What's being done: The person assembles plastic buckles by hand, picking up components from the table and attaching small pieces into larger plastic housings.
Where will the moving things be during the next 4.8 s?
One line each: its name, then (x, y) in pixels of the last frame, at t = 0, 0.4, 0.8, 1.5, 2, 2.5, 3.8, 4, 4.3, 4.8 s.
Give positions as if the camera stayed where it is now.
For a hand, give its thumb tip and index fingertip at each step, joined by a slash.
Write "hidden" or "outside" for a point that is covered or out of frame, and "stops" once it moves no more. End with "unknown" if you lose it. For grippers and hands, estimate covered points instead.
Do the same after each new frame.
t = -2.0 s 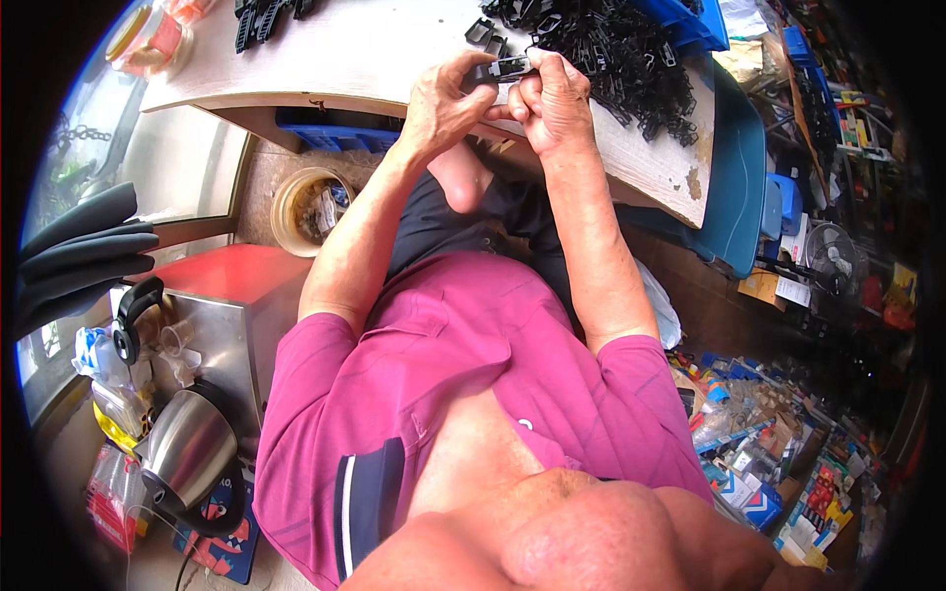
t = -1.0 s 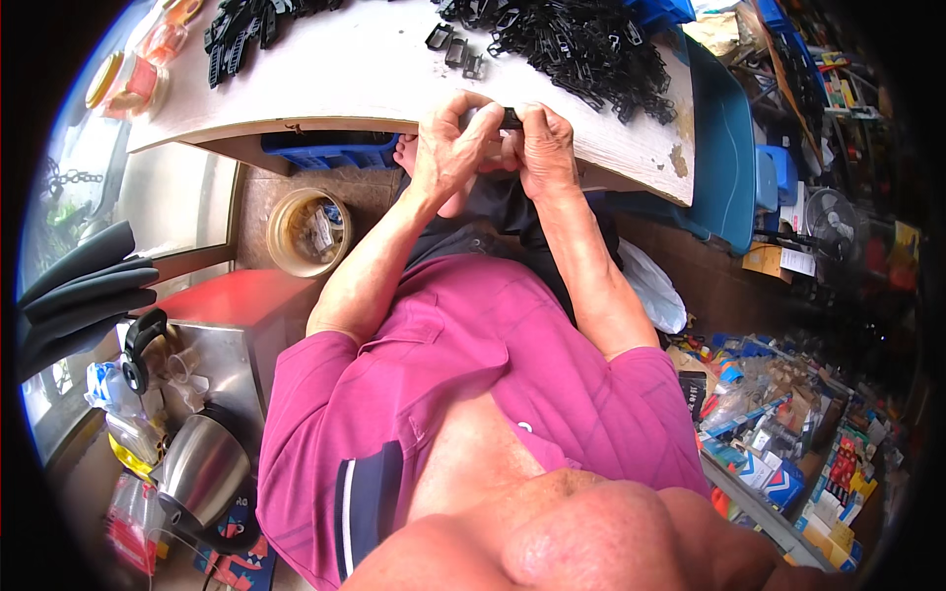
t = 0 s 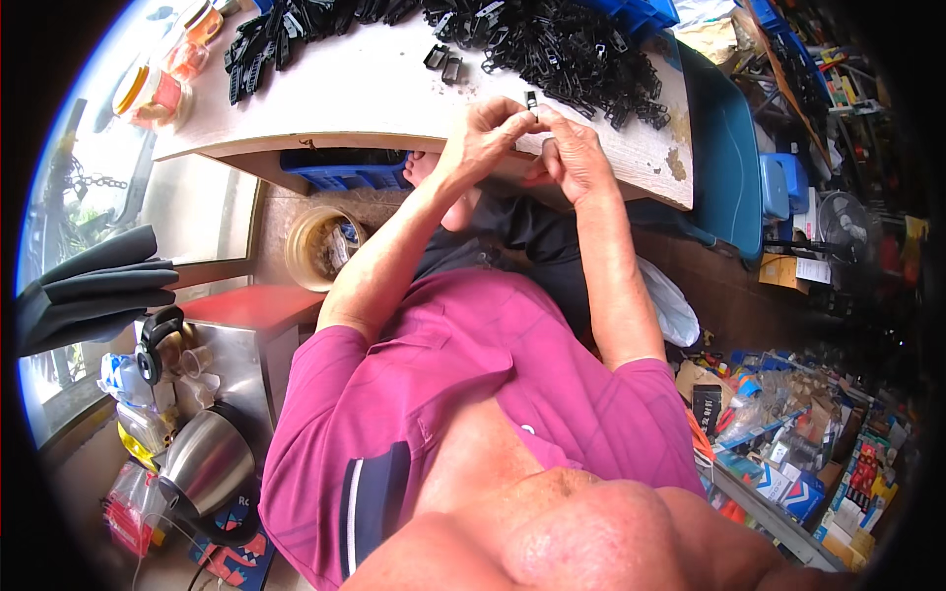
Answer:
black plastic buckle housing: hidden hidden hidden hidden (407, 59) (389, 59) (475, 101) (478, 107) (490, 110) (491, 116)
flat black slotted clip: (532, 102) (528, 117) (504, 103) (500, 116) (499, 118) (498, 119) (510, 105) (516, 103) (511, 109) hidden
left hand: (530, 116)/(527, 123) (524, 98)/(526, 124) (508, 105)/(498, 123) (403, 33)/(403, 24) (407, 57)/(398, 54) (390, 55)/(377, 50) (483, 109)/(483, 91) (488, 115)/(491, 99) (491, 122)/(496, 103) (493, 125)/(497, 106)
right hand: (544, 110)/(532, 125) (534, 112)/(528, 122) (520, 105)/(517, 115) (518, 108)/(518, 117) (517, 109)/(516, 119) (516, 112)/(517, 121) (530, 96)/(529, 104) (533, 93)/(534, 102) (521, 97)/(524, 102) (516, 102)/(520, 109)

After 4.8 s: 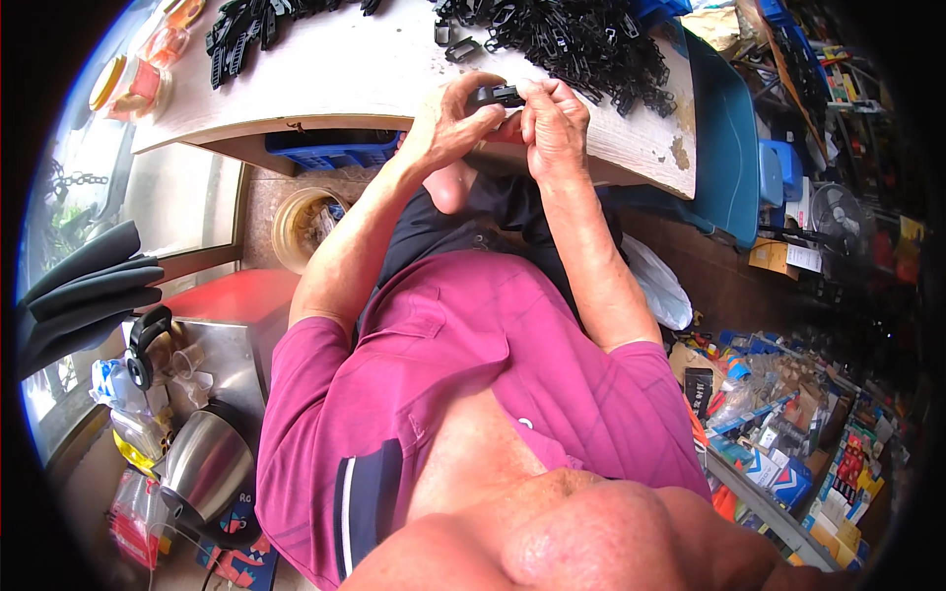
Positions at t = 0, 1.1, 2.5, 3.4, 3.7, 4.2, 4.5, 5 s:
black plastic buckle housing: (495, 98) (417, 73) (442, 69) (469, 119) (477, 124) (495, 131) (535, 133) hidden
small black rectangular buckle frame: (463, 50) (461, 52) (465, 87) (485, 103) (489, 110) hidden hidden hidden
left hand: (497, 108)/(501, 88) (428, 76)/(420, 64) (449, 75)/(442, 59) (476, 131)/(470, 114) (474, 122)/(476, 122) (486, 124)/(487, 128) (519, 124)/(523, 128) (554, 81)/(554, 61)
right hand: (522, 85)/(526, 92) (458, 44)/(478, 55) (471, 72)/(474, 78) (504, 98)/(504, 104) (504, 109)/(505, 118) (514, 124)/(509, 147) (556, 127)/(550, 150) (733, 145)/(707, 151)

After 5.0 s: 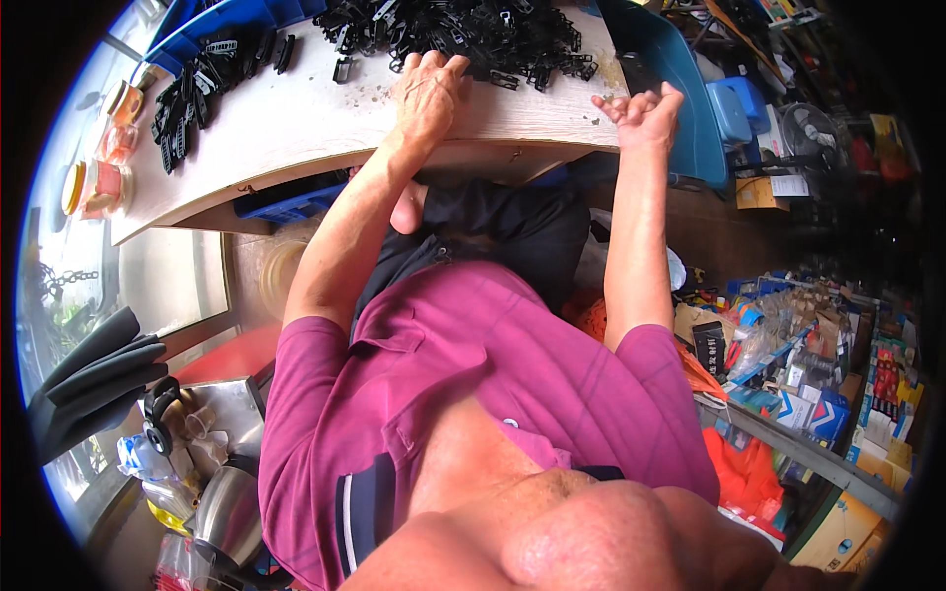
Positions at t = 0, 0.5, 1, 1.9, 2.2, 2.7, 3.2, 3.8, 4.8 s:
black plastic buckle housing: (284, 53) (284, 53) (284, 53) (284, 53) (284, 53) (295, 57) (303, 65) (341, 89) (408, 111)
flat black slotted clip: hidden hidden (463, 76) (463, 85) (456, 96) (452, 105) (449, 105) (451, 96) (427, 107)
left hand: (469, 80)/(464, 60) (454, 81)/(451, 75) (455, 78)/(453, 68) (453, 82)/(455, 80) (445, 88)/(446, 85) (285, 66)/(295, 40) (308, 72)/(300, 53) (345, 98)/(341, 82) (418, 104)/(419, 98)
right hand: (666, 85)/(640, 100) (564, 78)/(560, 89) (481, 78)/(479, 95) (468, 87)/(469, 101) (464, 90)/(467, 98) (468, 95)/(472, 106) (466, 95)/(466, 108) (469, 86)/(471, 98) (431, 97)/(441, 102)

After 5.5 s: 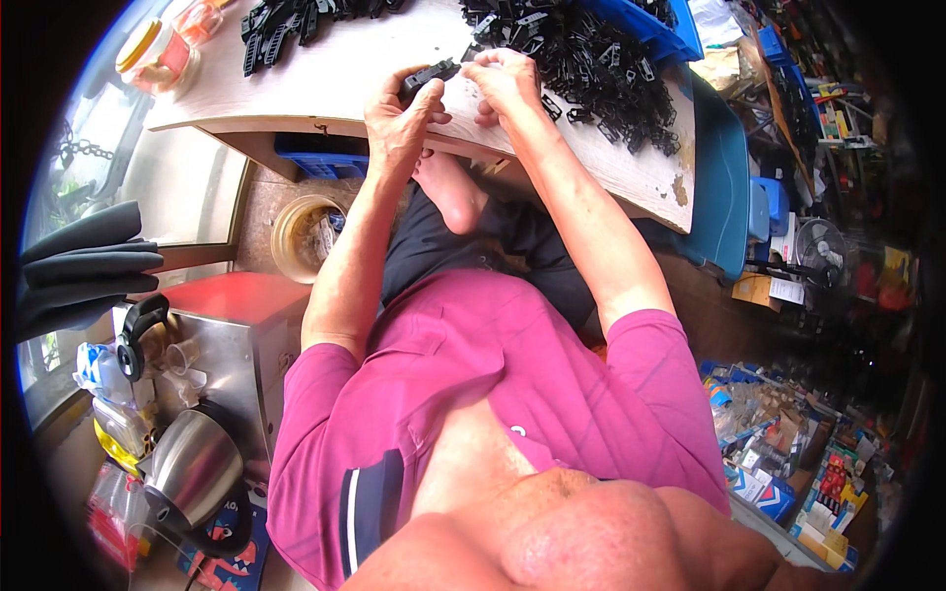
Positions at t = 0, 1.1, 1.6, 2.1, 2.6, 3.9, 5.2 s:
black plastic buckle housing: (429, 78) (428, 74) (449, 105) (481, 160) (493, 168) (705, 156) hidden
small black rectangular buckle frame: (471, 55) (470, 78) (482, 128) (492, 149) hidden hidden hidden
left hand: (440, 83)/(431, 69) (441, 83)/(431, 63) (460, 110)/(452, 95) (481, 167)/(478, 145) (490, 176)/(488, 151) (531, 108)/(540, 91) (425, 21)/outside
right hand: (460, 69)/(474, 66) (484, 72)/(480, 91) (491, 111)/(484, 123) (505, 135)/(505, 150) (510, 147)/(515, 160) (718, 167)/(699, 167) (583, 129)/(577, 135)

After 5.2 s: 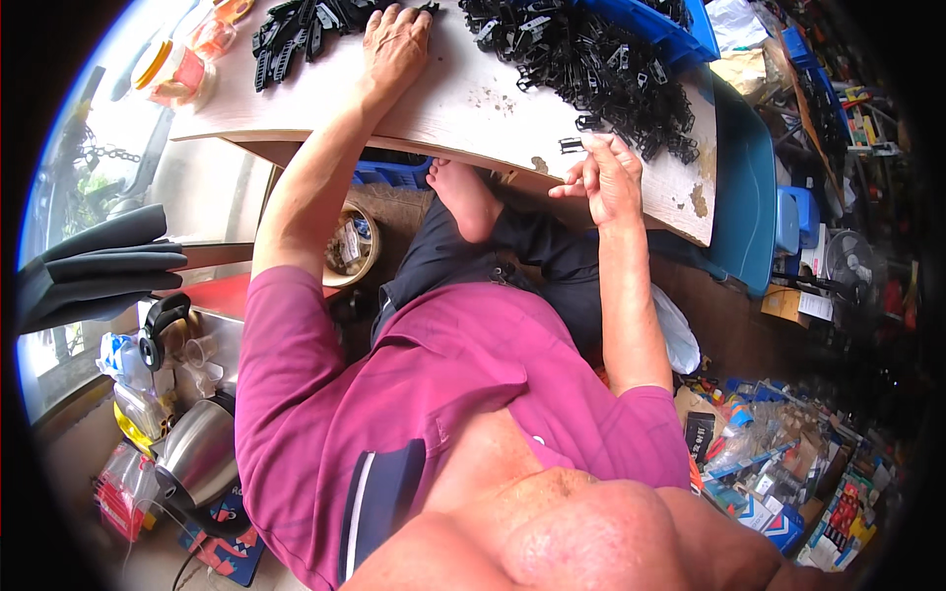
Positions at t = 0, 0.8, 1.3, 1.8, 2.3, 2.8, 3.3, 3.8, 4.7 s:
black plastic buckle housing: (423, 10) (449, 76) (498, 103) (534, 126) (524, 127) (471, 94) stops
flat black slotted clip: (572, 145) (570, 143) (574, 122) (551, 126) hidden hidden hidden hidden hidden
left hand: (427, 31)/(420, 9) (447, 81)/(437, 68) (506, 115)/(498, 98) (533, 140)/(537, 118) (532, 125)/(531, 119) (482, 99)/(475, 88) stops
right hand: (590, 136)/(584, 142) (588, 133)/(583, 142) (592, 116)/(588, 126) (562, 116)/(564, 124) (544, 116)/(547, 120) (523, 66)/(538, 64) (531, 62)/(542, 54) (533, 63)/(543, 57) (531, 60)/(548, 67)

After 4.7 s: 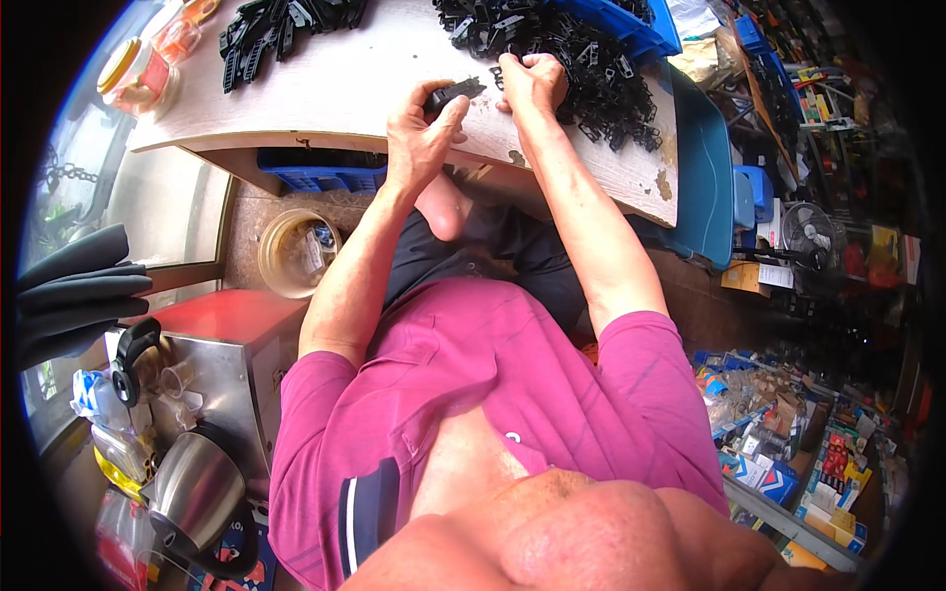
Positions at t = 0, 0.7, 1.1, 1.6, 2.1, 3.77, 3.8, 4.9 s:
black plastic buckle housing: (454, 95) (463, 93) (457, 122) (475, 145) (475, 158) (676, 160) (682, 156) hidden
small black rectangular buckle frame: (500, 74) (492, 111) (504, 112) (498, 133) (495, 144) hidden hidden hidden
left hand: (466, 100)/(455, 85) (474, 97)/(466, 88) (462, 129)/(458, 113) (474, 154)/(474, 146) (473, 169)/(473, 163) (544, 124)/(545, 113) (542, 123)/(543, 112) (569, 109)/(559, 107)
right hand: (505, 59)/(519, 65) (487, 116)/(486, 117) (515, 113)/(508, 105) (497, 142)/(493, 130) (495, 153)/(490, 139) (691, 171)/(674, 189) (701, 171)/(684, 187) (561, 125)/(559, 135)

